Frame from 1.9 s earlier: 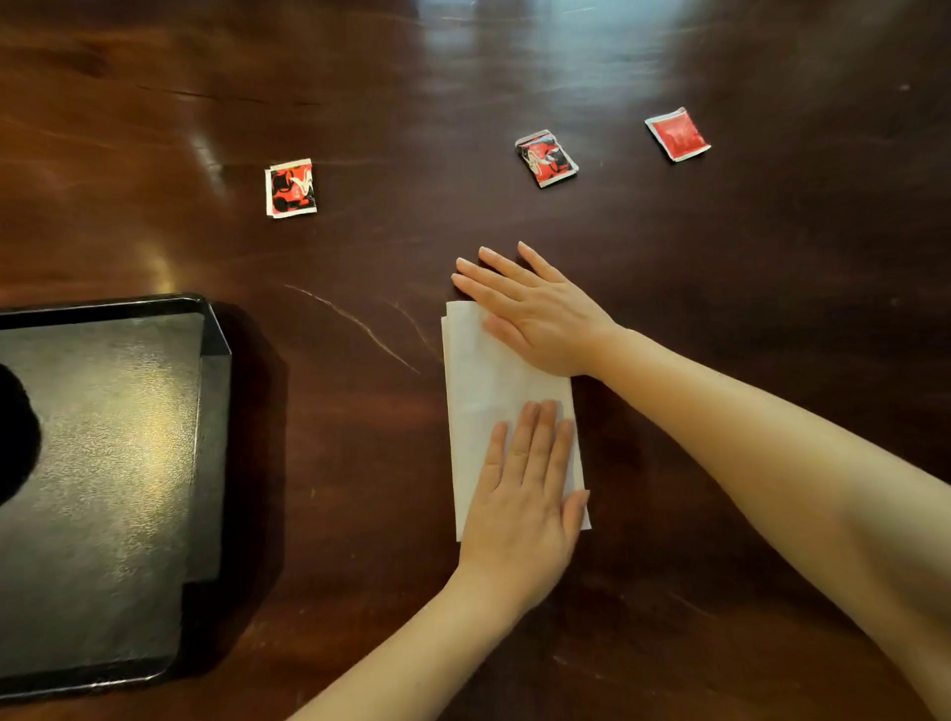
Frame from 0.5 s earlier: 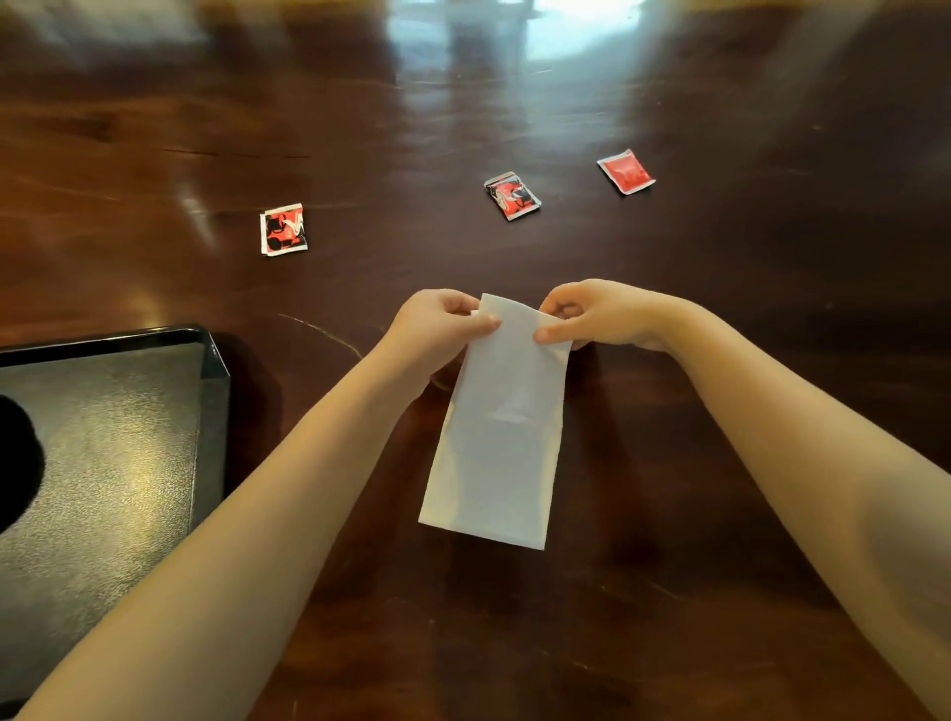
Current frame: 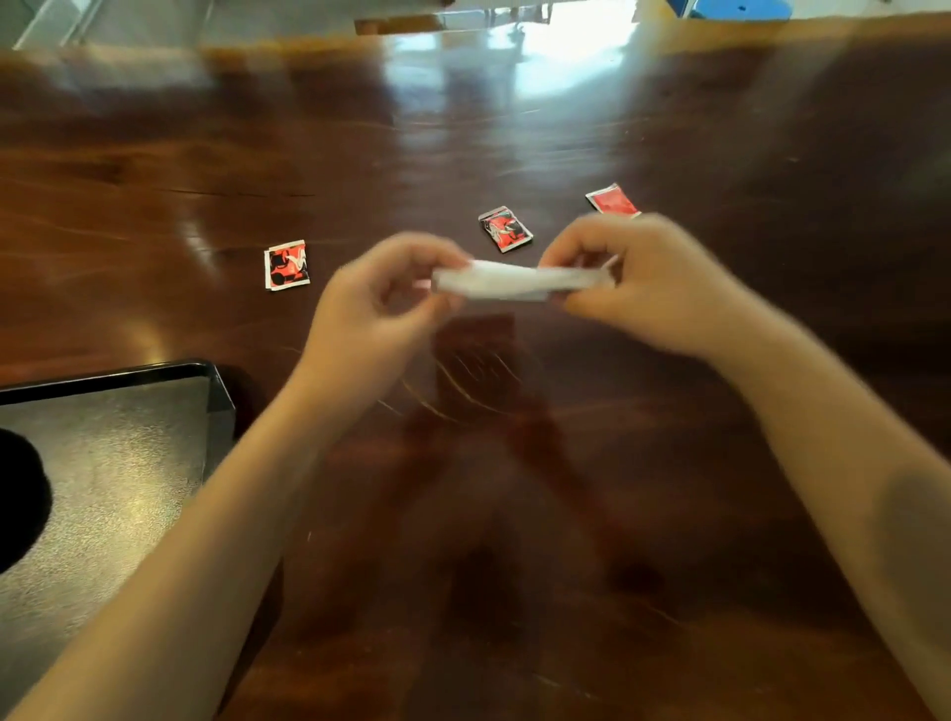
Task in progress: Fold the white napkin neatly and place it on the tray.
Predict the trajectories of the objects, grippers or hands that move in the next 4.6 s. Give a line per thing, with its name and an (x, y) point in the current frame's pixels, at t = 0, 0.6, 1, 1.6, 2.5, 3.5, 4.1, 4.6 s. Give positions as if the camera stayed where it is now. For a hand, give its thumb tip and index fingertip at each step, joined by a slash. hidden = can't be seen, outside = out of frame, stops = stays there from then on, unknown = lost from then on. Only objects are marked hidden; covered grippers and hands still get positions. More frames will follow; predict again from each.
white napkin: (513, 281) (470, 418) (471, 389) (486, 380) (493, 385) (486, 395) (496, 393) (261, 395)
left hand: (461, 298)/(470, 268) (445, 487)/(454, 451) (430, 369)/(431, 351) (464, 327)/(470, 318) (475, 368)/(470, 325) (458, 360)/(447, 361) (490, 343)/(490, 355) (146, 363)/(190, 369)
right hand: (559, 300)/(544, 283) (504, 481)/(496, 461) (508, 419)/(504, 404) (533, 341)/(545, 334) (510, 375)/(521, 327) (530, 411)/(536, 372) (551, 377)/(562, 371) (325, 294)/(314, 361)

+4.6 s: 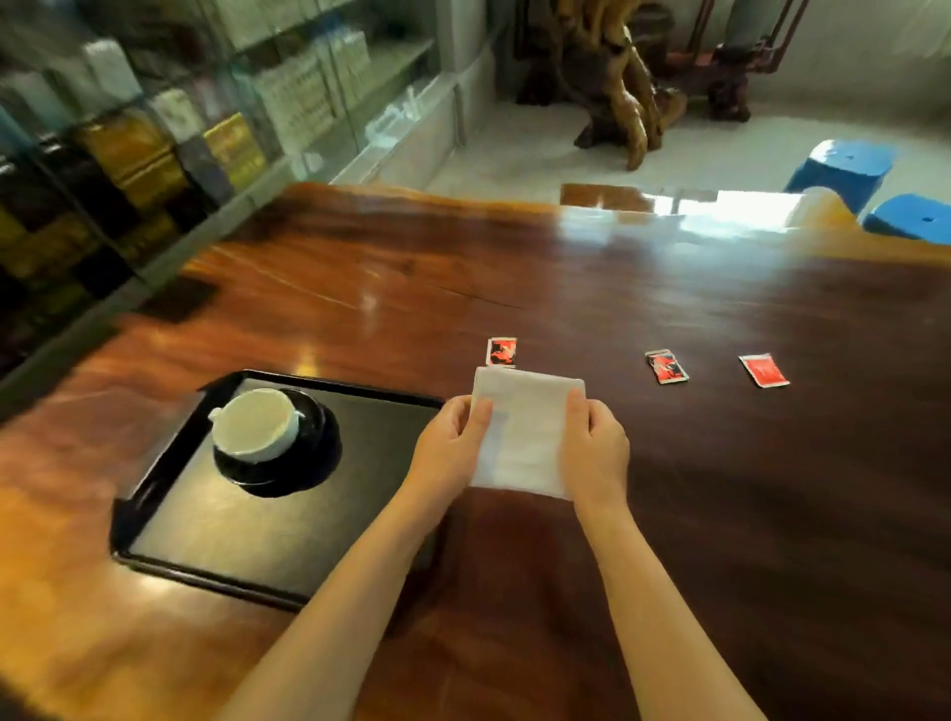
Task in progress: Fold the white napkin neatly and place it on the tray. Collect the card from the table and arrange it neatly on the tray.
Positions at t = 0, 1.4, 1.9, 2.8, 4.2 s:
white napkin: (525, 431) (378, 463) (373, 462) stops
red and black packet: (502, 352) (502, 352) (502, 352) (502, 352) (604, 389)
red and black packet: (667, 366) (667, 366) (667, 366) (667, 366) (617, 394)
left hand: (486, 397)/(496, 406) (333, 477)/(336, 462) (326, 483)/(320, 463) (501, 373)/(492, 357) (593, 382)/(612, 389)
right hand: (578, 387)/(560, 421) (369, 485)/(395, 460) (370, 482)/(405, 447) (648, 402)/(650, 400) (627, 391)/(630, 372)

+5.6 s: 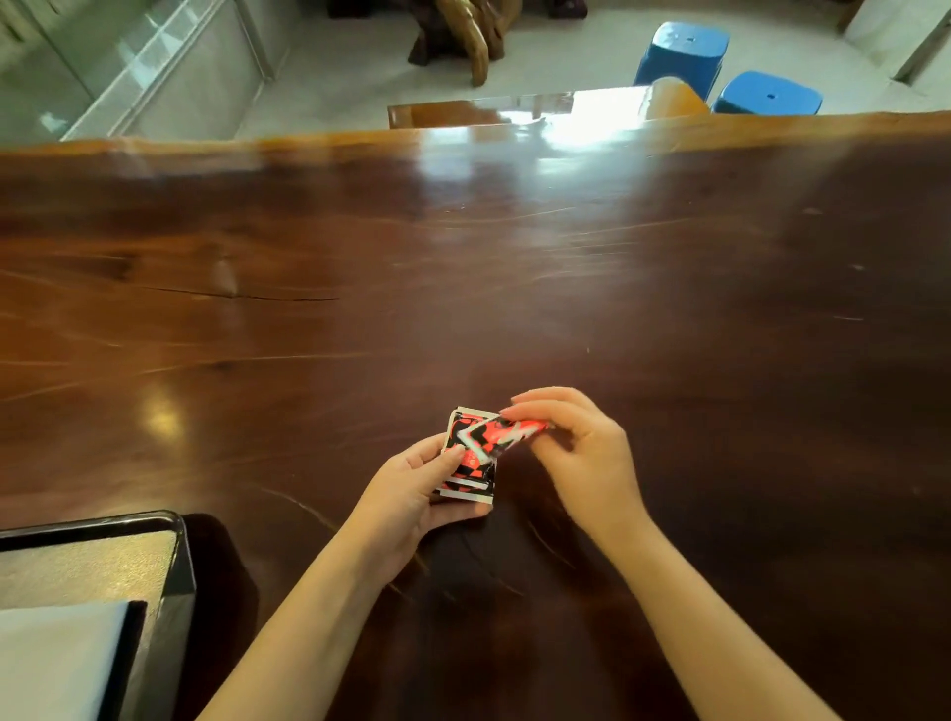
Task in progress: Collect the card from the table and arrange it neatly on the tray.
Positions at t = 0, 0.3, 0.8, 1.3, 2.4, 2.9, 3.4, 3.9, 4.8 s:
red and black packet: (468, 465) (451, 489) hidden hidden hidden hidden hidden hidden hidden
red and black packet: (471, 452) (453, 469) hidden hidden hidden hidden hidden hidden hidden
red packet with patterned face: (504, 434) (486, 456) (362, 508) (67, 643) outside outside outside outside outside
left hand: (467, 447)/(488, 442) (439, 458)/(481, 450) (317, 499)/(391, 505) (27, 654)/(137, 601) outside outside outside outside outside
right hand: (526, 435)/(501, 413) (525, 453)/(488, 429) (426, 482)/(353, 473) (88, 664)/(81, 600) outside outside outside outside outside

